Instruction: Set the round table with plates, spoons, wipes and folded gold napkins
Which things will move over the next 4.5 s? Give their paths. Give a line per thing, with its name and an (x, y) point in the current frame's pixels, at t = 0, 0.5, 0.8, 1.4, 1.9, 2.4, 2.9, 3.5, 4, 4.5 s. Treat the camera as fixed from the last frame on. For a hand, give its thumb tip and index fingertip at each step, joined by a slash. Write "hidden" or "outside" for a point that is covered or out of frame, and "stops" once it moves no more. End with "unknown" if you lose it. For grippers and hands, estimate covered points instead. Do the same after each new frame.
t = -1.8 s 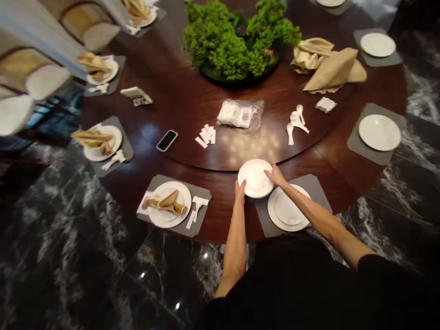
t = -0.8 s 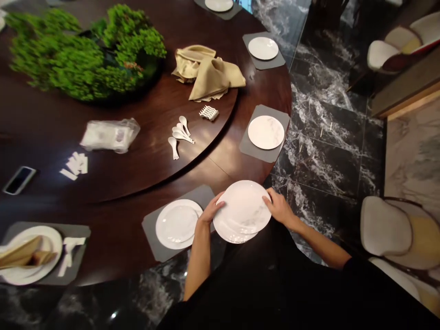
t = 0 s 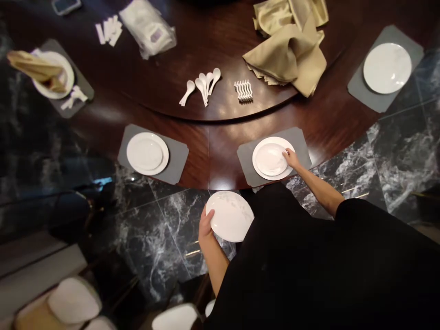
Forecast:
small white plate: (230, 216) (264, 228) (284, 229) (329, 205) (404, 52) (389, 62) (383, 65) (370, 73) (375, 68) (380, 68)
small white plate: hidden hidden hidden hidden (370, 164) (418, 139) outside outside outside outside
left hand: (214, 208)/(214, 197) (250, 232)/(243, 223) (275, 239)/(266, 226) (314, 208)/(301, 198) (372, 153)/(347, 156) (417, 135)/(391, 141) outside outside outside outside
right hand: (281, 151)/(282, 153) (283, 146)/(280, 141) (284, 149)/(282, 143) (339, 192)/(333, 189) (406, 57)/(410, 58) (392, 61)/(400, 61) (386, 69)/(394, 65) (374, 62)/(373, 61) (380, 50)/(380, 49) (384, 53)/(386, 50)

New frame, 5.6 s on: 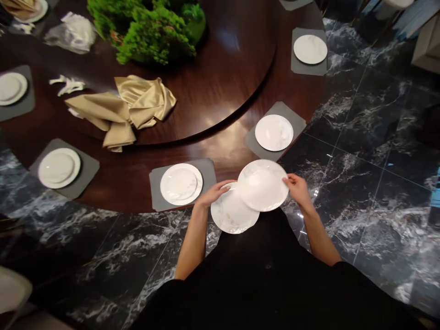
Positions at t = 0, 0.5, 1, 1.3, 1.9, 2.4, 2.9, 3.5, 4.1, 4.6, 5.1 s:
small white plate: (263, 185) (274, 129) (271, 129) (271, 128) (269, 131) stops
small white plate: (232, 210) (262, 172) (276, 161) (296, 159) (306, 166) (304, 167) (304, 168) (309, 156) (359, 64) (339, 10) (321, 29)
small white plate: hidden hidden hidden hidden hidden hidden hidden hidden (349, 78) (345, 43) (354, 46)
left hand: (231, 187)/(233, 182) (252, 159)/(250, 156) (264, 156)/(254, 157) (286, 154)/(272, 159) (298, 166)/(283, 171) (296, 167)/(281, 172) (296, 168)/(281, 172) (299, 156)/(286, 155) (346, 64)/(338, 66) (337, 35)/(325, 43) (352, 45)/(341, 62)
right hand: (279, 179)/(278, 179) (286, 120)/(286, 120) (279, 121)/(279, 122) (285, 135)/(287, 135) (280, 126)/(278, 126) (280, 125)/(280, 125) (283, 126)/(283, 123) (288, 122)/(288, 122) (365, 54)/(358, 63) (325, 20)/(325, 19) unknown

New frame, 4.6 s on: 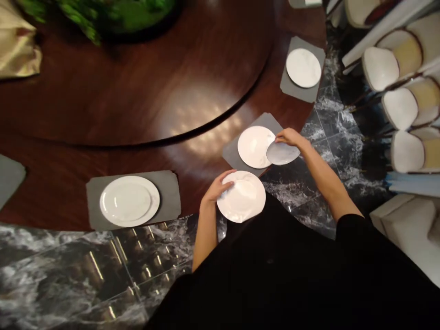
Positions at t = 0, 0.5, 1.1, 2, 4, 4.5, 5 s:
small white plate: (283, 151) (269, 148) (256, 145) stops
small white plate: (241, 196) (264, 202) (284, 195) (275, 158) (293, 81) stops
left hand: (234, 184)/(234, 173) (253, 202)/(245, 201) (280, 198)/(266, 203) (272, 155)/(259, 155) unknown

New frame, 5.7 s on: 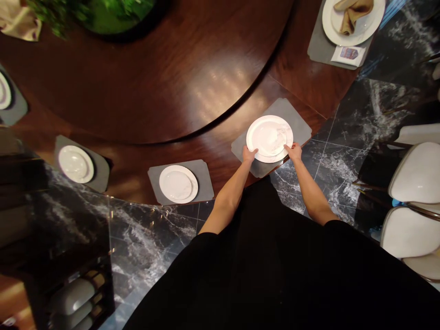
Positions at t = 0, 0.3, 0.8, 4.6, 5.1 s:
right hand: (283, 146)/(289, 146) (283, 146)/(289, 146) (285, 143)/(289, 145) outside outside

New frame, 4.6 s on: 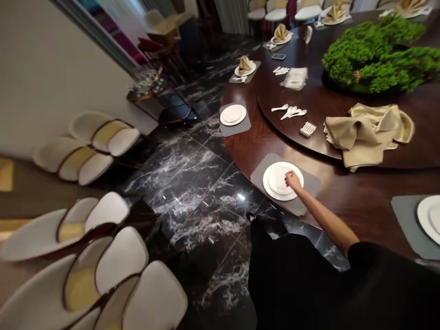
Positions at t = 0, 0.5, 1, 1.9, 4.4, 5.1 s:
bunch of white chopstick rests: (308, 129) (300, 120) (265, 106) (203, 80) (205, 102) (197, 93)
right hand: (286, 173)/(286, 175) (305, 120)/(310, 126) unknown

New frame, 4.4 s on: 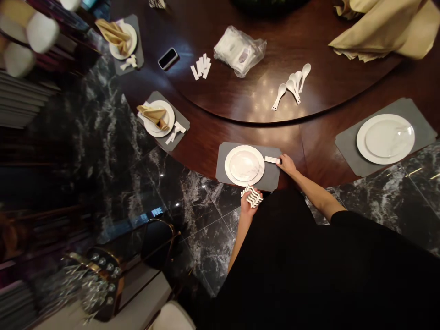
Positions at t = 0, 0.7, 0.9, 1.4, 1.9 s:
bunch of white chopstick rests: (252, 196) (247, 203) (248, 200) (268, 189) (320, 179)
left hand: (252, 191)/(252, 188) (237, 195)/(244, 193) (238, 192)/(246, 191) (267, 182)/(268, 181) (319, 169)/(317, 168)
right hand: (277, 164)/(278, 160) (276, 160)/(277, 153) (273, 157)/(276, 148) (276, 190)/(276, 188) (333, 177)/(332, 175)

